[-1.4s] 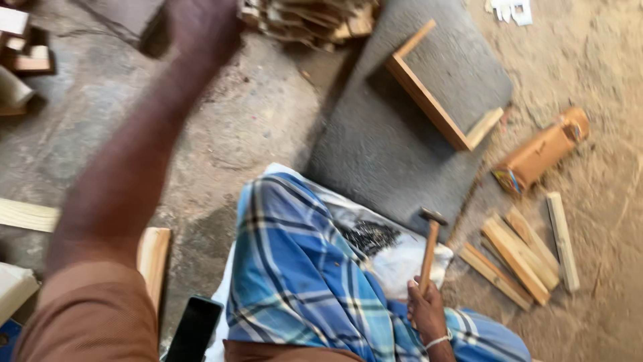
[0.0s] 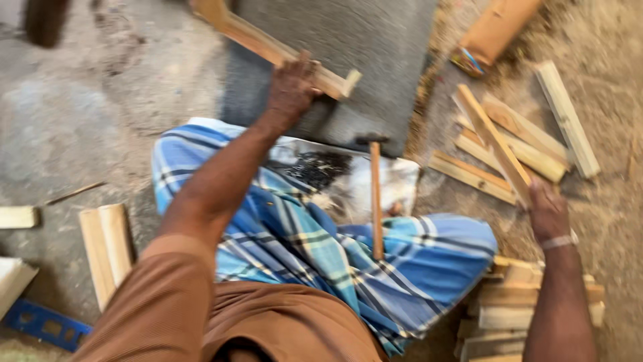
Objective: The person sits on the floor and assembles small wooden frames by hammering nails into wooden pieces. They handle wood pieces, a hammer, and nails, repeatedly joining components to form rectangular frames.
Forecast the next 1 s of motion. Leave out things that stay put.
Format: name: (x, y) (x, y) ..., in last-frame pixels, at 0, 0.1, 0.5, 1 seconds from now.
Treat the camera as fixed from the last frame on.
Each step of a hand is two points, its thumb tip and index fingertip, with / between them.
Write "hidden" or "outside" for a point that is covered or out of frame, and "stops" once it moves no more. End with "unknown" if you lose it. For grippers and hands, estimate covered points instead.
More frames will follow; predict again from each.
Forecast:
notched wooden slat: (494, 144) (479, 143) (343, 141) (238, 103)
left hand: (314, 91)/(310, 65) (317, 91)/(314, 67) (310, 164)/(312, 153) (314, 168)/(319, 163)
right hand: (531, 179)/(523, 178) (526, 188)/(507, 185) (415, 175)/(393, 172) (302, 119)/(291, 102)

